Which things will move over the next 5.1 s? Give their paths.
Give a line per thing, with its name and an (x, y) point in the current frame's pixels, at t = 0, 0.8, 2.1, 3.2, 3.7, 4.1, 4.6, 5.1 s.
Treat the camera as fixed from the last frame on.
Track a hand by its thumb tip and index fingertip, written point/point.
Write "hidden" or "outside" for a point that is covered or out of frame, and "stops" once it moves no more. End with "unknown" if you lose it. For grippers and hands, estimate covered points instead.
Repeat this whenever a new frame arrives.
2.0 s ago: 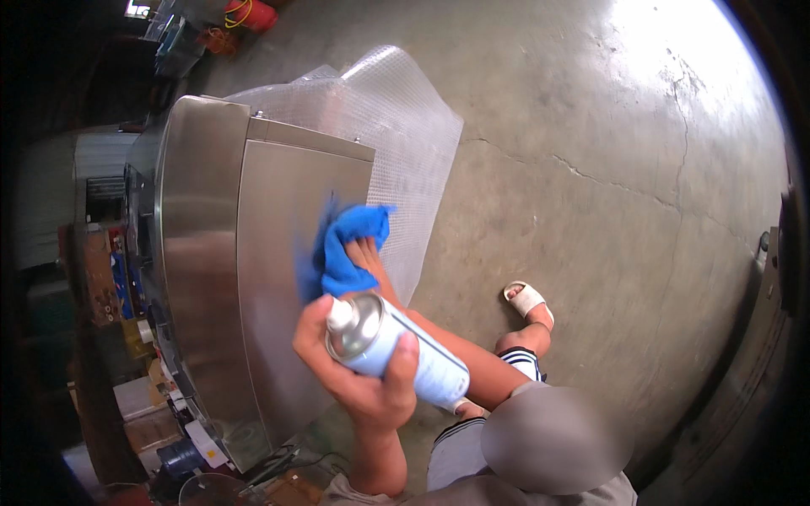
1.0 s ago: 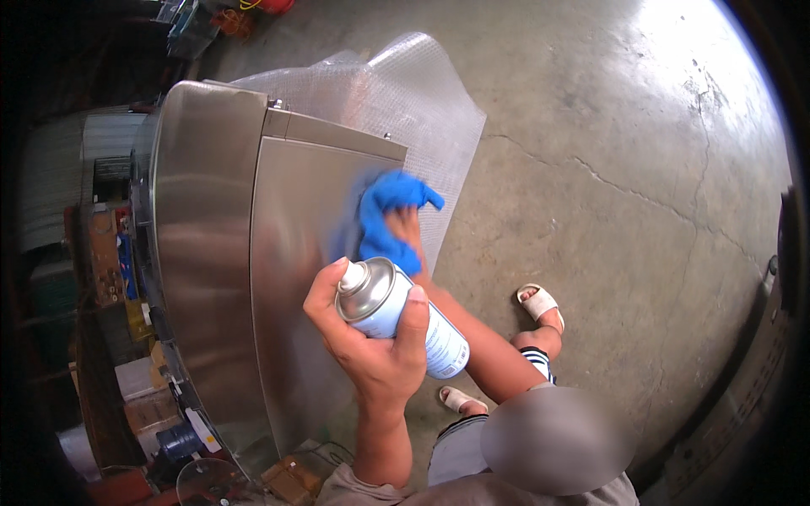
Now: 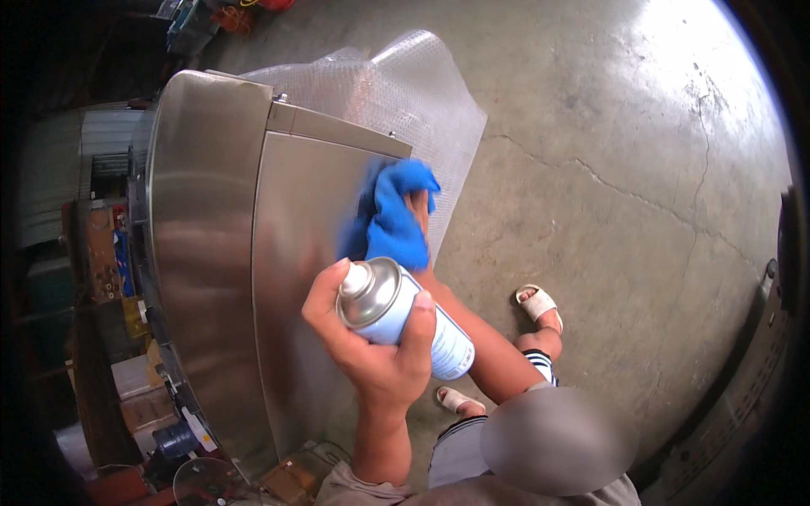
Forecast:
blue cleaning cloth: (400, 213) (331, 332) (347, 242) (337, 347) (265, 204) (249, 193) (249, 172) (291, 217)
light blue spray can: (405, 318) (424, 475) (369, 483) (357, 484) outside outside outside outside
left hand: (420, 301)/(332, 265) (447, 491)/(352, 453) (389, 477)/(338, 474) (382, 476)/(254, 445) outside/(342, 496) outside/(346, 497) outside outside
right hand: (359, 239)/(376, 188) (314, 338)/(310, 293) (321, 273)/(308, 218) (362, 349)/(367, 310) (254, 268)/(242, 189) (228, 247)/(235, 146) (227, 252)/(234, 146) (261, 276)/(273, 206)

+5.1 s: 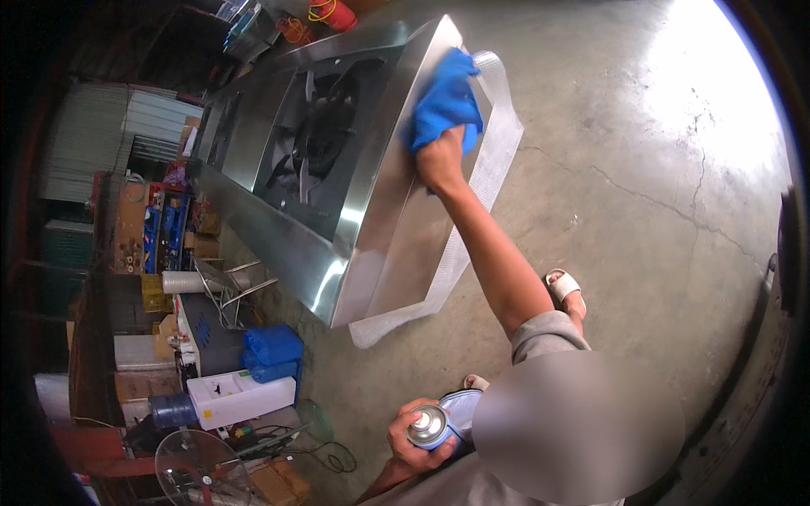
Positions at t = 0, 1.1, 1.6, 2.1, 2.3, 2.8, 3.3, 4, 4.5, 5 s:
blue cleaning cloth: (447, 101) (439, 253) (416, 273) (418, 283) (445, 220) (392, 200) (479, 133) (456, 131) (472, 134) (452, 35)
light blue spray can: (433, 429) (447, 370) (448, 382) (462, 380) (426, 401) (381, 398) (475, 320) (502, 270) (591, 169) (519, 2)
left hand: (452, 436)/(414, 412) (463, 372)/(423, 348) (468, 396)/(416, 369) (480, 394)/(429, 366) (443, 408)/(389, 388) (389, 398)/(331, 365) (490, 329)/(425, 278) (516, 286)/(447, 233) (615, 200)/(553, 144) (553, 11)/outside
right hand: (415, 134)/(435, 98) (422, 262)/(446, 229) (393, 286)/(420, 248) (397, 294)/(419, 262) (420, 244)/(445, 211) (364, 220)/(386, 172) (463, 148)/(483, 127) (426, 155)/(440, 128) (443, 155)/(451, 137) (447, 47)/(441, 48)

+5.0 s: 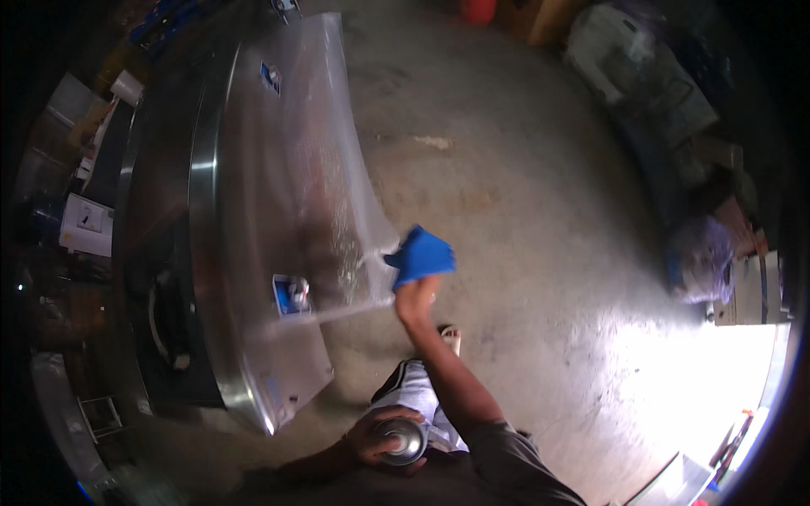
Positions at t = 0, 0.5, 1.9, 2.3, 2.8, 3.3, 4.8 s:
blue cleaning cloth: (423, 257) (322, 229) stops
light blue spray can: (404, 441) (427, 234) (419, 222) (419, 222) (423, 225) (435, 240) (523, 323)
left hand: (425, 457)/(401, 437) (442, 239)/(396, 223) (430, 220)/(410, 227) (431, 219)/(411, 226) (436, 219)/(416, 225) (446, 236)/(421, 243) (549, 325)/(502, 307)
right hand: (402, 261)/(399, 250) (363, 167)/(362, 166) (335, 181)/(329, 177) (339, 183)/(337, 176) (368, 240)/(360, 236) (368, 242)/(360, 239) (458, 185)/(463, 178)

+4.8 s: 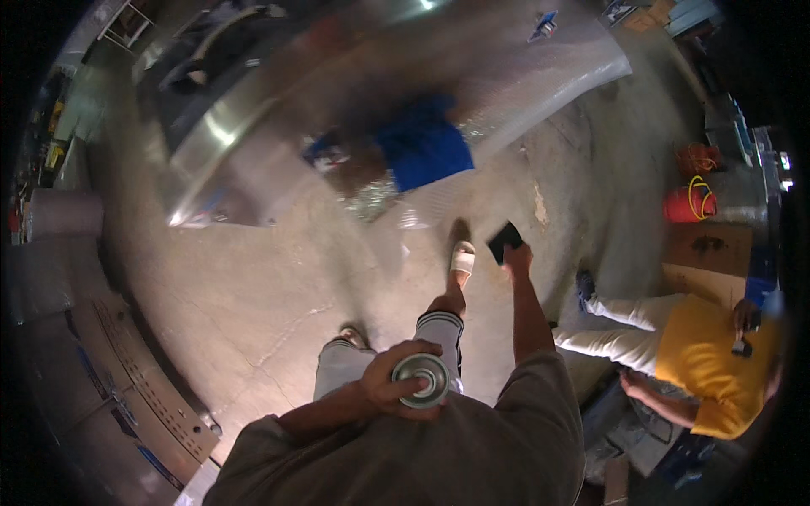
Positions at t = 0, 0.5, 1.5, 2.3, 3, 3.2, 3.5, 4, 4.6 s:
light blue spray can: (420, 379) (181, 371) (164, 221) (211, 214) (224, 212) (222, 218) (219, 224) (226, 220) (242, 216)
dark green scouring pad: (504, 242) (459, 337) (243, 238) (248, 235) (248, 240) (247, 239) (246, 237) (247, 226) (246, 225)
left hand: (429, 402)/(427, 355) (216, 388)/(168, 359) (167, 232)/(164, 214) (216, 221)/(216, 195) (228, 217)/(228, 187) (224, 226)/(225, 197) (219, 234)/(216, 209) (224, 230)/(226, 212) (246, 226)/(252, 185)
right hand: (509, 244)/(517, 246) (451, 337)/(462, 344) (233, 234)/(249, 247) (241, 233)/(255, 245) (239, 239)/(253, 248) (239, 238)/(253, 247) (238, 237)/(252, 245) (239, 227)/(254, 235) (237, 226)/(252, 233)

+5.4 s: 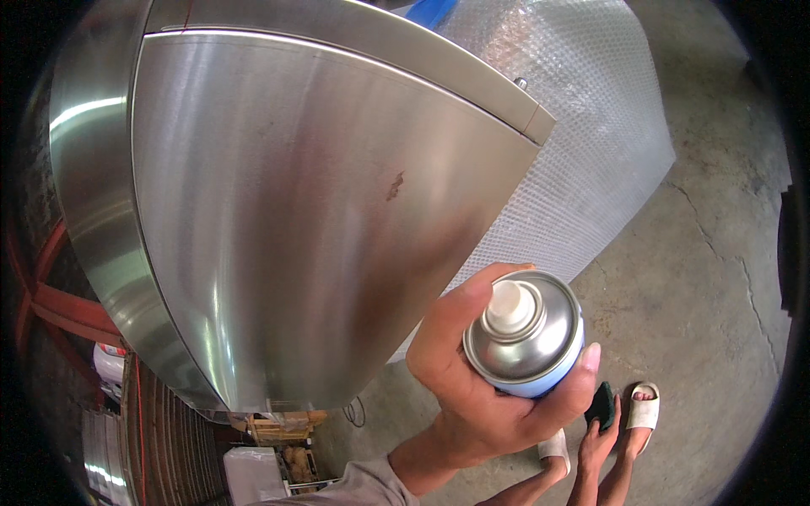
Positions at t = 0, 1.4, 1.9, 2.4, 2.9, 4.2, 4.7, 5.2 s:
light blue spray can: (524, 334) (502, 358) (489, 394) (520, 381) (525, 379) (533, 386) stops
dark green scouring pad: (600, 405) (602, 410) (655, 362) (525, 181) (505, 138) (493, 138) (498, 137) (507, 147)
left hand: (583, 350)/(473, 261) (541, 347)/(355, 292) (516, 400)/(405, 361) (534, 373)/(494, 364) (533, 369)/(495, 361) (539, 377)/(502, 369) (538, 374)/(501, 366) (536, 375)/(496, 372)
right hand: (597, 423)/(618, 395) (598, 428)/(618, 401) (644, 380)/(658, 352) (547, 211)/(505, 201) (533, 153)/(477, 122) (531, 151)/(462, 122) (529, 151)/(466, 119) (538, 157)/(472, 130)

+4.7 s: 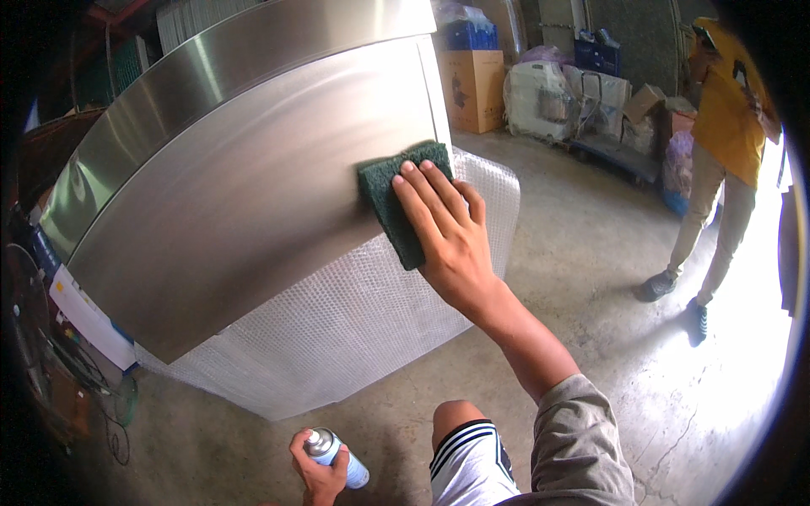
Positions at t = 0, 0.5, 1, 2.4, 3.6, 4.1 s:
light blue spray can: (335, 458) (332, 460) (332, 459) (334, 458) (438, 393) (640, 98)
dark green scouring pad: (406, 201) (409, 207) (404, 186) (405, 198) (566, 458) (635, 280)
left hand: (343, 452)/(305, 432) (342, 451)/(299, 435) (340, 452)/(299, 435) (340, 450)/(300, 432) (457, 406)/(419, 365) (687, 151)/(615, 60)
right hand: (416, 223)/(400, 177) (420, 226)/(401, 183) (417, 211)/(398, 166) (414, 220)/(398, 175) (558, 477)/(577, 449) (631, 286)/(633, 276)

